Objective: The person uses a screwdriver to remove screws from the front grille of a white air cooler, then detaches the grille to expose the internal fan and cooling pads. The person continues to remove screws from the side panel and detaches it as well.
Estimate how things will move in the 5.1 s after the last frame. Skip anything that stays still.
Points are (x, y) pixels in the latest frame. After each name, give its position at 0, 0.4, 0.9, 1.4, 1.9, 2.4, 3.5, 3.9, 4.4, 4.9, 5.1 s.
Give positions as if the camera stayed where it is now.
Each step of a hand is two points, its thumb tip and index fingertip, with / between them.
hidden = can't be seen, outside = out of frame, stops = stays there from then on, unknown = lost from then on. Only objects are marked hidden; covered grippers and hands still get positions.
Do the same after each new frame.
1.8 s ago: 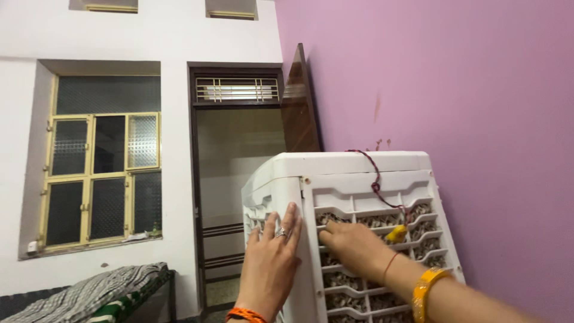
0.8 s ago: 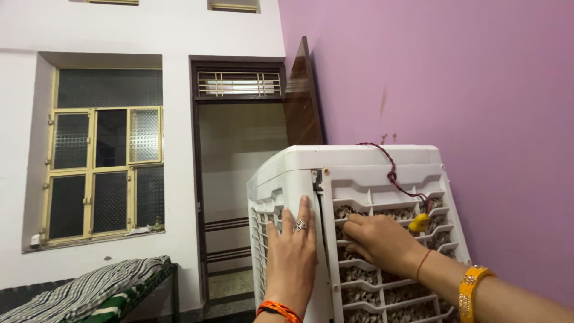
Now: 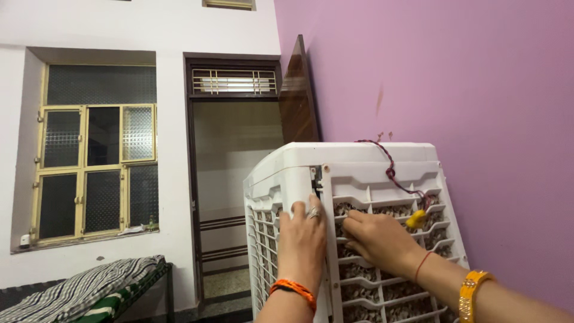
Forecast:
white slatted cooler grille panel: (396, 249) (391, 248) (399, 283) (409, 300) (410, 295) (412, 297) (419, 308) stops
left hand: (312, 248)/(315, 208) (335, 233)/(321, 225) (333, 236)/(323, 227) (319, 261)/(288, 259) outside/(296, 302) outside/(295, 304) outside outside outside outside outside
right hand: (348, 244)/(352, 233) (345, 240)/(350, 233) (357, 312)/(346, 305) (347, 310)/(345, 302) outside outside outside outside outside outside outside

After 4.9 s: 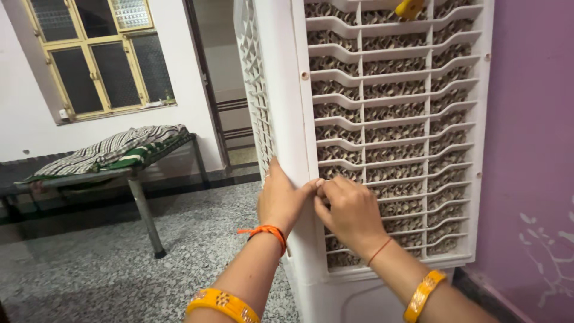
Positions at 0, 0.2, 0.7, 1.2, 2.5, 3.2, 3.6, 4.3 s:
small metal screw: hidden hidden hidden hidden hidden (342, 172) (326, 192) (319, 196)
left hand: (321, 182)/(279, 159) (322, 184)/(283, 161) (320, 183)/(283, 162) outside outside (292, 169)/(252, 141) (321, 166)/(286, 156) (328, 175)/(278, 164)
right hand: (318, 197)/(325, 197) (318, 199)/(328, 204) (320, 193)/(324, 192) outside outside (361, 179)/(353, 175) (333, 192)/(335, 190) (325, 193)/(334, 204)

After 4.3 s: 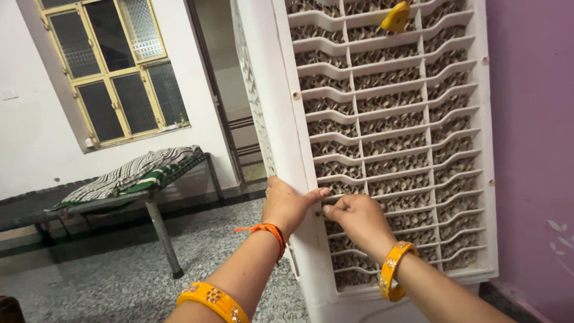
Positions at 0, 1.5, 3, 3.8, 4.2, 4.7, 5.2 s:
left hand: (327, 193)/(281, 184) (329, 191)/(280, 184) (333, 223)/(287, 186) (334, 235)/(291, 190) (334, 249)/(292, 183) (333, 251)/(295, 184) (329, 235)/(281, 188)
right hand: (326, 210)/(334, 221) (329, 214)/(333, 222) (341, 206)/(346, 206) (324, 199)/(342, 205) (328, 198)/(341, 204) stops

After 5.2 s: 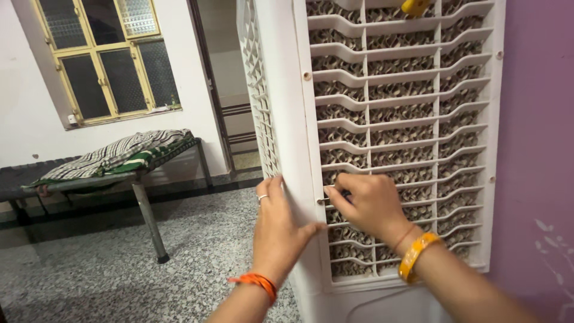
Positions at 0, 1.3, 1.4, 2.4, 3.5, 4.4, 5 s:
black-handled screwdriver: hidden hidden hidden outside outside (341, 218) (335, 218)
left hand: (327, 227)/(278, 177) (328, 231)/(283, 182) (324, 238)/(282, 188) outside outside (311, 184)/(278, 168) (314, 209)/(321, 211)
right hand: (328, 187)/(340, 193) (349, 111)/(342, 122) (340, 98)/(348, 118) outside outside (355, 235)/(342, 213) (346, 233)/(337, 213)

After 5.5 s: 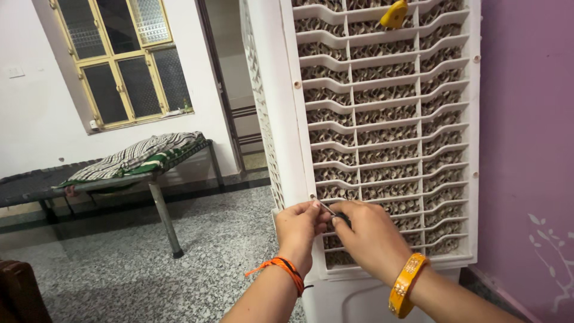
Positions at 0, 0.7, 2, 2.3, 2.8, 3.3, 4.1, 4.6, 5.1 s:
left hand: (317, 203)/(324, 206) (320, 202)/(323, 204) (315, 203)/(324, 204) (315, 204)/(323, 206) (317, 201)/(324, 204) (317, 203)/(320, 205) (313, 202)/(319, 204) (326, 211)/(283, 179) (324, 212)/(280, 184)
right hand: (338, 220)/(334, 210) (334, 222)/(326, 224) (336, 220)/(327, 205) (342, 220)/(328, 212) (332, 215)/(325, 199) (338, 239)/(332, 214) (335, 220)/(328, 211) (333, 226)/(330, 215) (340, 226)/(335, 211)

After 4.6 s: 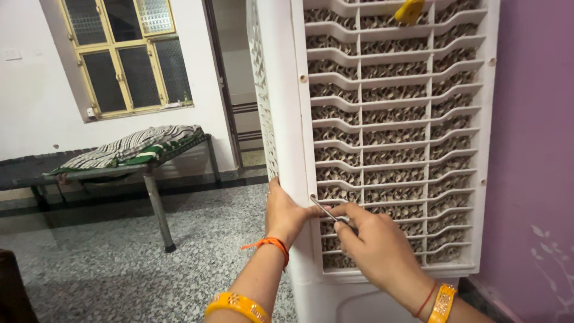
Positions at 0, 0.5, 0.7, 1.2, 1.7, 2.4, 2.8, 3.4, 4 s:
black-handled screwdriver: (337, 220) (342, 219) (337, 216) (332, 212) (327, 211) (329, 210) (332, 203) (337, 207) (331, 212)
right hand: (335, 224)/(333, 213) (342, 225)/(337, 209) (340, 226)/(335, 212) (339, 226)/(335, 213) (331, 224)/(328, 211) (339, 225)/(331, 208) (349, 222)/(337, 203) (345, 216)/(339, 205) (333, 216)/(330, 208)

